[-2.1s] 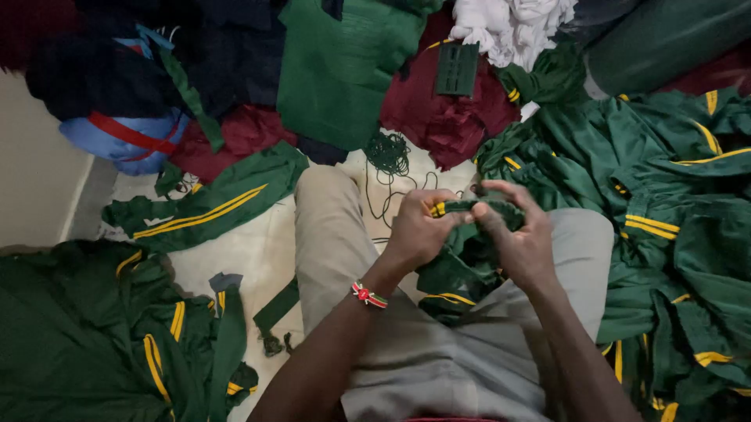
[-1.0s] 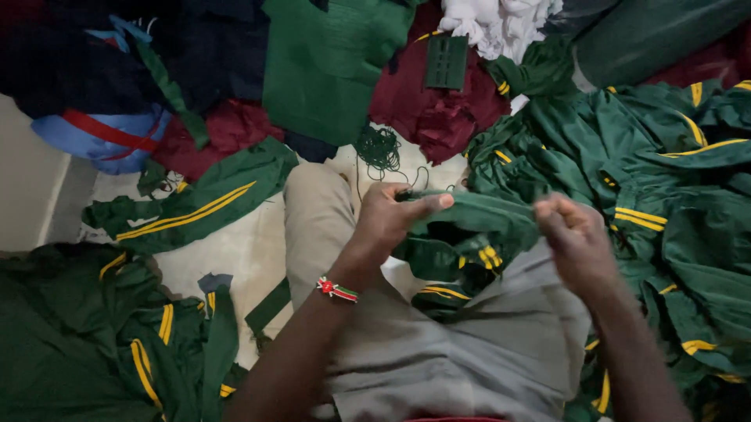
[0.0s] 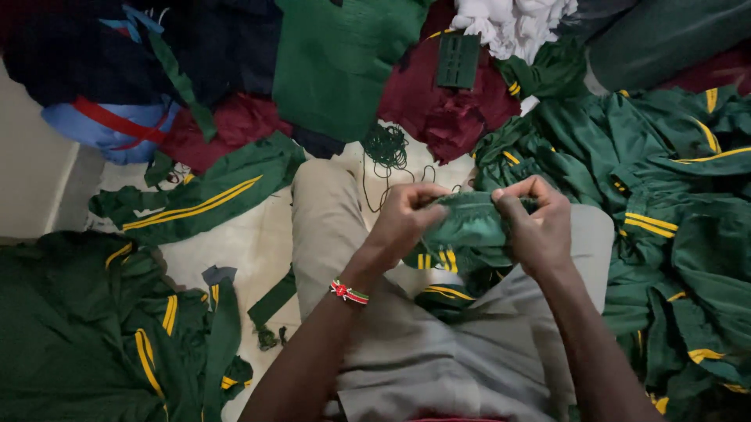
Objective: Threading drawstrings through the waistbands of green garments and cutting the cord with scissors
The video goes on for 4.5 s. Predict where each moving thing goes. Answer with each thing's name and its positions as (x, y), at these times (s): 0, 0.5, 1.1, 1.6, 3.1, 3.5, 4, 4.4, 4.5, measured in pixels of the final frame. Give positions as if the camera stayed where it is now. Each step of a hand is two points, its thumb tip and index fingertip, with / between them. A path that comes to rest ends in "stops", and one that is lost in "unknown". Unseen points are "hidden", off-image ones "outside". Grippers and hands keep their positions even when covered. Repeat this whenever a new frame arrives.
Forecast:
green shorts with yellow stripes: (467, 237) (470, 237) (474, 254) (474, 245) (467, 239) (467, 247) (465, 254) (469, 263) (476, 252)
left hand: (444, 216)/(458, 203) (433, 213)/(453, 203) (466, 241)/(464, 244) (487, 205)/(468, 213) (454, 194)/(458, 190) (475, 187)/(483, 188) (469, 213)/(473, 209) (484, 208)/(487, 205) (492, 207)/(474, 215)
right hand: (501, 191)/(502, 191) (498, 193)/(507, 191) (497, 200)/(505, 213) (512, 187)/(475, 197) (478, 186)/(485, 175) (461, 191)/(466, 166) (496, 192)/(503, 197) (496, 180)/(493, 191) (560, 167)/(477, 188)

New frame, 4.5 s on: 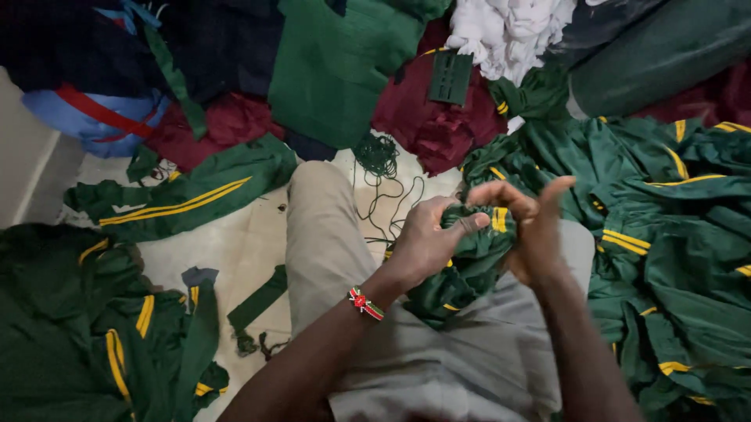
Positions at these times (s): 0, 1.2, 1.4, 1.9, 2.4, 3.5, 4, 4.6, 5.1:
green shorts with yellow stripes: (467, 258) (452, 243) (458, 233) (463, 244) (457, 238) (459, 267) (456, 259) stops
left hand: (485, 215)/(466, 223) (471, 210)/(456, 251) (446, 225)/(443, 256) (461, 192)/(465, 191) (417, 206)/(429, 197) (465, 226)/(466, 224) (468, 225)/(455, 241) (449, 207)/(448, 232) (422, 225)/(430, 186)
right hand: (550, 180)/(470, 197) (463, 199)/(468, 186) (502, 199)/(507, 185) (484, 194)/(493, 185) (495, 200)/(502, 201) (467, 196)/(476, 211) (501, 200)/(503, 220) (476, 209)/(471, 221) (476, 207)/(489, 221)

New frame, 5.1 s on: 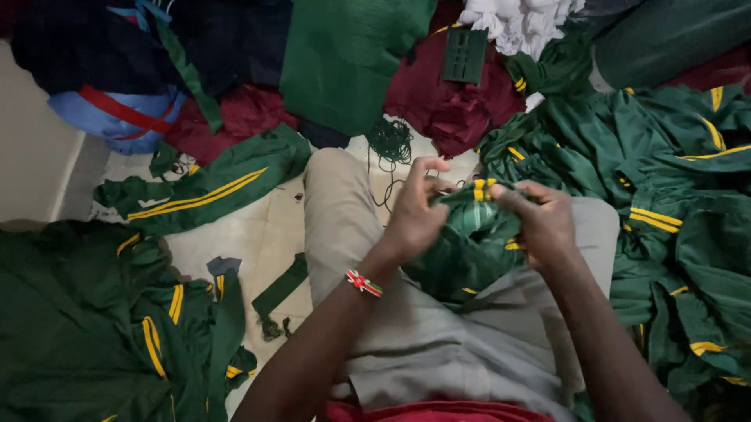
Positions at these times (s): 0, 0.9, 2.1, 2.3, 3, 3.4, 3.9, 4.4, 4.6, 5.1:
green shorts with yellow stripes: (469, 244) (479, 242) (488, 213) (480, 222) (486, 238) (479, 246) (487, 247) (468, 247) (474, 244) (486, 222)
thin metal threading needle: hidden hidden hidden hidden hidden hidden (470, 172) (473, 172) (494, 175) (558, 183)
left hand: (437, 210)/(445, 170) (473, 198)/(456, 220) (475, 166)/(479, 158) (479, 168)/(491, 157) (480, 210)/(494, 188) (485, 188)/(495, 185) (488, 172)/(498, 164) (472, 157)/(483, 164) (474, 173)/(490, 199) (486, 202)/(484, 209)
right hand: (493, 190)/(506, 204) (505, 188)/(491, 210) (496, 168)/(512, 141) (467, 168)/(475, 146) (492, 198)/(503, 187) (498, 197)/(503, 205) (508, 203)/(516, 215) (479, 179)/(468, 182) (512, 177)/(486, 188) (557, 167)/(527, 169)

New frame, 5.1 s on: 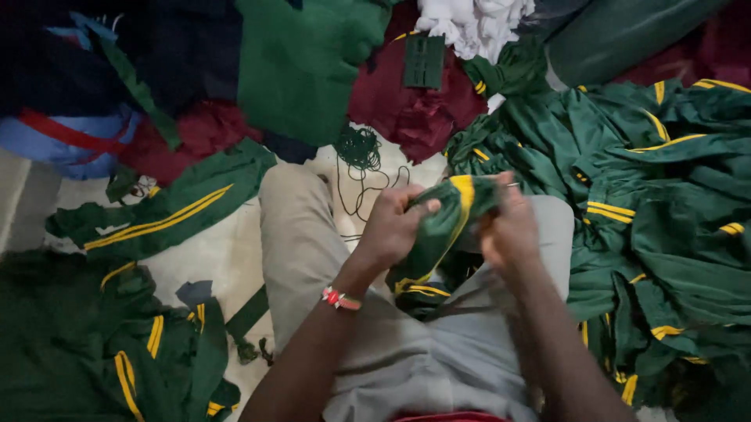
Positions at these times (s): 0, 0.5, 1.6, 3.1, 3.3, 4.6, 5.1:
green shorts with yellow stripes: (444, 229) (438, 217) (342, 175) (449, 228) (434, 204) (494, 269) (502, 257)
thin metal threading needle: (509, 185) (506, 188) (526, 199) hidden hidden hidden hidden
left hand: (440, 209)/(440, 216) (442, 192)/(428, 213) (361, 186)/(356, 186) (448, 211)/(427, 182) (408, 143)/(398, 147) (504, 181)/(507, 191) (479, 177)/(479, 188)
right hand: (507, 169)/(480, 173) (549, 157)/(532, 177) (531, 155)/(533, 175) (499, 192)/(473, 189) (461, 170)/(479, 164) (701, 270)/(706, 287) unknown

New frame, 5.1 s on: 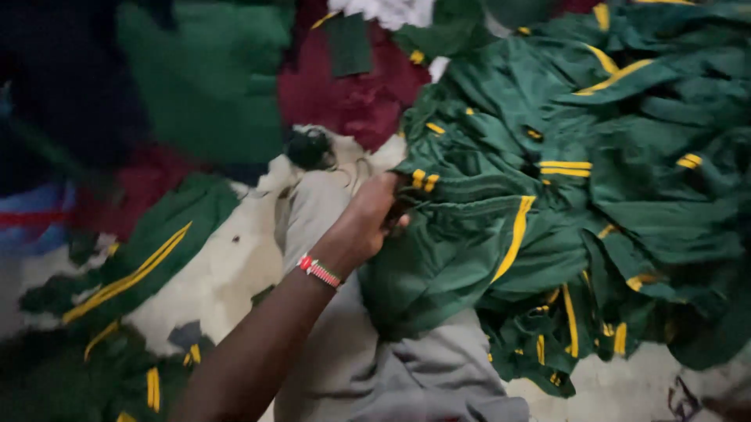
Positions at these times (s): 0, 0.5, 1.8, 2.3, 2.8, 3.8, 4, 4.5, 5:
green shorts with yellow stripes: (452, 252) (396, 241) (391, 239) (391, 239) (391, 239) (414, 238) (409, 204) (218, 229) (9, 256)
black-handled scissors: (716, 204) (651, 216) (275, 310) (576, 199) hidden hidden hidden hidden hidden
thin metal threading needle: hidden hidden (192, 264) (267, 251) (315, 236) (410, 313) (412, 307) (392, 294) (383, 257)
dark green drawstring cord: (312, 152) (273, 177) (252, 205) (274, 172) (287, 162) (280, 169) (272, 188) (290, 227) (289, 220)
left hand: (408, 176)/(413, 186) (375, 206)/(352, 227) (225, 272)/(206, 247) (278, 261)/(279, 243) (327, 246)/(329, 230) (435, 207)/(434, 183) (394, 153)/(377, 139) unknown

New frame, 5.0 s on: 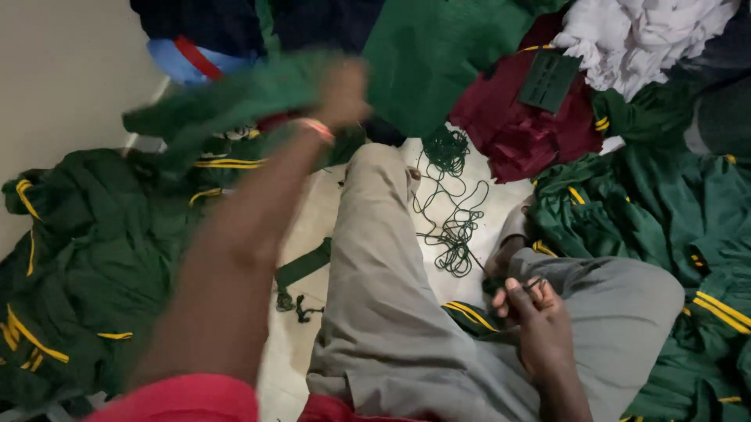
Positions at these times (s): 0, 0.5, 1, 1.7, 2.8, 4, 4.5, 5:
green shorts with yellow stripes: (241, 103) (274, 142) stops
thin metal threading needle: (534, 284) (639, 256) (706, 236) (531, 231) (511, 216) (510, 222) (508, 213) (505, 223)
dark green drawstring cord: (449, 202) (450, 209) (475, 205) (463, 172) (468, 182) stops
left hand: (373, 101)/(364, 69) (448, 309)/(449, 295) (511, 266)/(504, 258) (512, 239)/(513, 238) (508, 221)/(515, 220) (506, 227)/(509, 234) (506, 223)/(512, 227) (500, 229)/(506, 232)
right hand: (509, 280)/(514, 296) (628, 241)/(624, 258) (664, 216)/(644, 216) (549, 208)/(551, 211) (516, 213)/(515, 209) (513, 219)/(510, 219) (514, 220)/(517, 212) (509, 223)/(510, 220)

